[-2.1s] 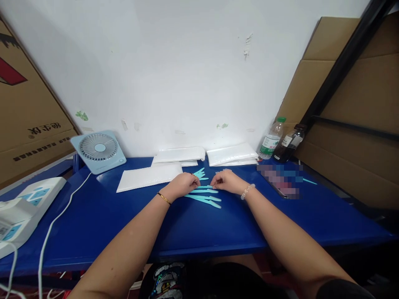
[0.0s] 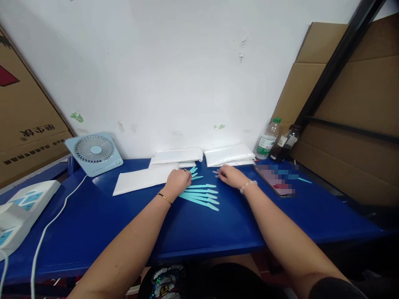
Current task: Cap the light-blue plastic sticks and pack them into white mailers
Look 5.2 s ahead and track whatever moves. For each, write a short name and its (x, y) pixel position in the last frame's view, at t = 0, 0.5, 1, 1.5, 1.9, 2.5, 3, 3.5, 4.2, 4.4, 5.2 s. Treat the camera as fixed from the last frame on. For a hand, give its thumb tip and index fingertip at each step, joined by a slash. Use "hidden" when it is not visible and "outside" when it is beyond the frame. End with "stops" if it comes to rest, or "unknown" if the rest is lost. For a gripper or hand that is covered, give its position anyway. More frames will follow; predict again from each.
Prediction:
light-blue plastic stick: (194, 179) (198, 174) (202, 177) (196, 185) (196, 185) (196, 185) hidden hidden hidden hidden hidden
light-blue plastic stick: hidden hidden hidden (193, 177) (194, 177) (198, 173) (200, 181) (197, 185) (197, 185) (197, 185) hidden
light-blue plastic stick: hidden hidden hidden hidden hidden hidden hidden (192, 174) (196, 170) (198, 170) (201, 179)
left hand: (189, 177)/(189, 181) (193, 175)/(194, 178) (200, 177)/(199, 180) (190, 179)/(188, 178) (191, 174)/(189, 179) (196, 172)/(194, 177) (196, 177)/(194, 177) (186, 176)/(185, 179) (190, 172)/(189, 176) (191, 173)/(189, 177) (187, 177)/(187, 178)
right hand: (220, 175)/(221, 178) (217, 167)/(217, 170) (210, 173)/(210, 176) (219, 174)/(218, 174) (216, 173)/(216, 175) (214, 166)/(213, 169) (217, 168)/(217, 173) (221, 173)/(221, 175) (217, 164)/(217, 166) (216, 164)/(216, 166) (223, 171)/(223, 173)

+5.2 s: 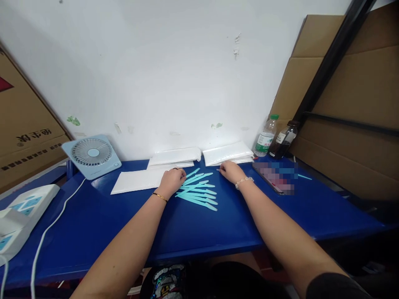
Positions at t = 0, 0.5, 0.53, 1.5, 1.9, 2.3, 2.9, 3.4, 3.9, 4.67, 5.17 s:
white bubble mailer: (142, 179) (142, 179) (142, 179) (142, 179) (142, 179) (142, 179) (142, 179) (148, 181) (157, 171) (137, 176) (127, 181)
bunch of light-blue plastic sticks: (198, 192) (198, 192) (198, 192) (200, 189) (199, 189) (203, 180) (198, 191) (204, 180) (200, 170) (176, 150) (147, 126)
left hand: (184, 177)/(184, 178) (183, 175)/(185, 178) (183, 175)/(185, 177) (197, 202)/(197, 180) (194, 194)/(195, 190) (202, 189)/(198, 185) (200, 205)/(201, 189) (168, 193)/(168, 175) (174, 179)/(178, 170) (160, 157)/(169, 146) (147, 155)/(161, 147)
right hand: (220, 170)/(221, 172) (217, 169)/(214, 170) (216, 169)/(214, 169) (206, 201)/(200, 175) (207, 193)/(203, 188) (207, 169)/(202, 162) (203, 187)/(201, 185) (212, 183)/(215, 182) (214, 171)/(213, 171) unknown

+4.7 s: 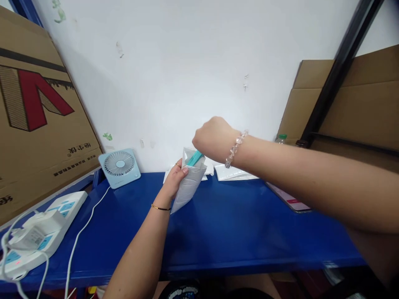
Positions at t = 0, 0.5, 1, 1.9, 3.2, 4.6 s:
white bubble mailer: (188, 181) (183, 183) (184, 183) (190, 182) (190, 181) (194, 203)
bunch of light-blue plastic sticks: (211, 162) (201, 144) (197, 146) (196, 155) (197, 139) hidden
left hand: (190, 169)/(194, 160) (179, 166)/(187, 161) (182, 167)/(185, 157) (191, 171)/(192, 161) (188, 169)/(189, 163) (197, 172)/(195, 161)

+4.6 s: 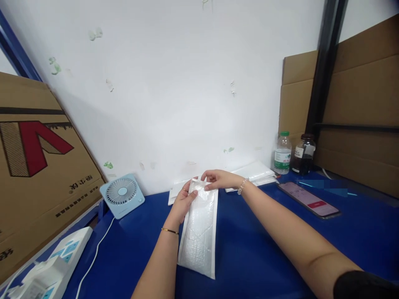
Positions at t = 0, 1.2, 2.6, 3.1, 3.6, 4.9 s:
white bubble mailer: (199, 228) (246, 176) stops
white bubble mailer: (178, 192) (194, 184) (197, 208) (199, 199) (173, 198) (160, 228)
bunch of light-blue plastic sticks: hidden hidden hidden (237, 211) (225, 216) (241, 212)
left hand: (198, 190)/(195, 177) (191, 199)/(185, 186) (180, 209)/(190, 194) (184, 195)/(194, 182) (155, 195)/(165, 175) (231, 206)/(226, 194)
right hand: (206, 191)/(203, 185) (255, 169)/(261, 163) (244, 190)/(242, 186) (241, 206)/(234, 193) (231, 221)/(221, 203) (250, 202)/(241, 197)

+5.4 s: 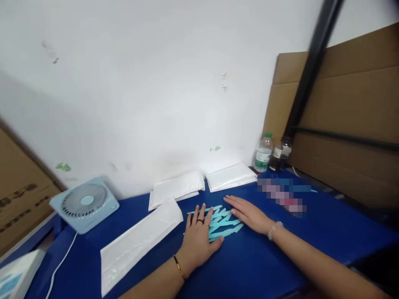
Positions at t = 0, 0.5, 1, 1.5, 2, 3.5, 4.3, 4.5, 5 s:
bunch of light-blue plastic sticks: (219, 222) (212, 247) (224, 268) stops
light-blue plastic stick: hidden hidden (211, 207) (205, 212) (208, 210) hidden hidden hidden hidden
left hand: (222, 237)/(213, 207) (212, 223)/(208, 207) (205, 212)/(204, 212) (198, 213)/(198, 210) (212, 223)/(209, 223) (211, 219)/(209, 221) (208, 222)/(204, 223) (202, 218)/(198, 219) (204, 232)/(201, 230)
right hand: (233, 210)/(225, 199) (235, 202)/(229, 198) (219, 197)/(218, 200) (228, 197)/(229, 198) (221, 217)/(221, 216) (226, 211)/(227, 210) (226, 215)/(227, 218) (227, 208)/(228, 211) (224, 207)/(223, 209)

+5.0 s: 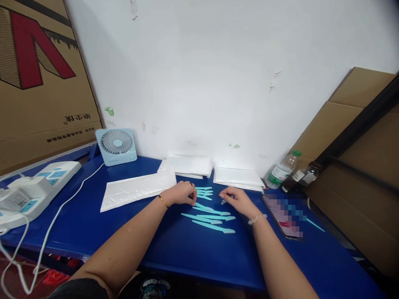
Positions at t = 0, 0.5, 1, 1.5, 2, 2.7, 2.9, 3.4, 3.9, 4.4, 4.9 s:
light-blue plastic stick: hidden hidden (218, 219) (218, 219) (218, 219) (214, 212) (215, 206) (204, 196) hidden hidden hidden
light-blue plastic stick: hidden (202, 219) (202, 219) (202, 219) (202, 219) (202, 219) (202, 219) (202, 219) (205, 194) hidden hidden
light-blue plastic stick: (214, 227) (214, 227) (214, 227) (214, 227) (214, 227) (214, 227) (214, 227) (214, 227) (214, 227) (215, 218) (206, 192)
left hand: (195, 206)/(194, 204) (200, 197)/(198, 190) (204, 201)/(200, 200) (201, 206)/(200, 205) (194, 191)/(196, 193) (206, 200)/(203, 200) (210, 205)/(205, 209) (200, 196)/(198, 195) (201, 194)/(198, 198) (211, 219)/(210, 215) (204, 192)/(201, 198)
right hand: (221, 195)/(220, 197) (225, 194)/(223, 192) (222, 207)/(221, 205) (224, 209)/(224, 208) (223, 200)/(222, 198) (231, 220)/(231, 217) (226, 210)/(227, 210) (220, 221)/(220, 215) (226, 201)/(225, 203) (226, 225)/(227, 223) (232, 193)/(230, 193)

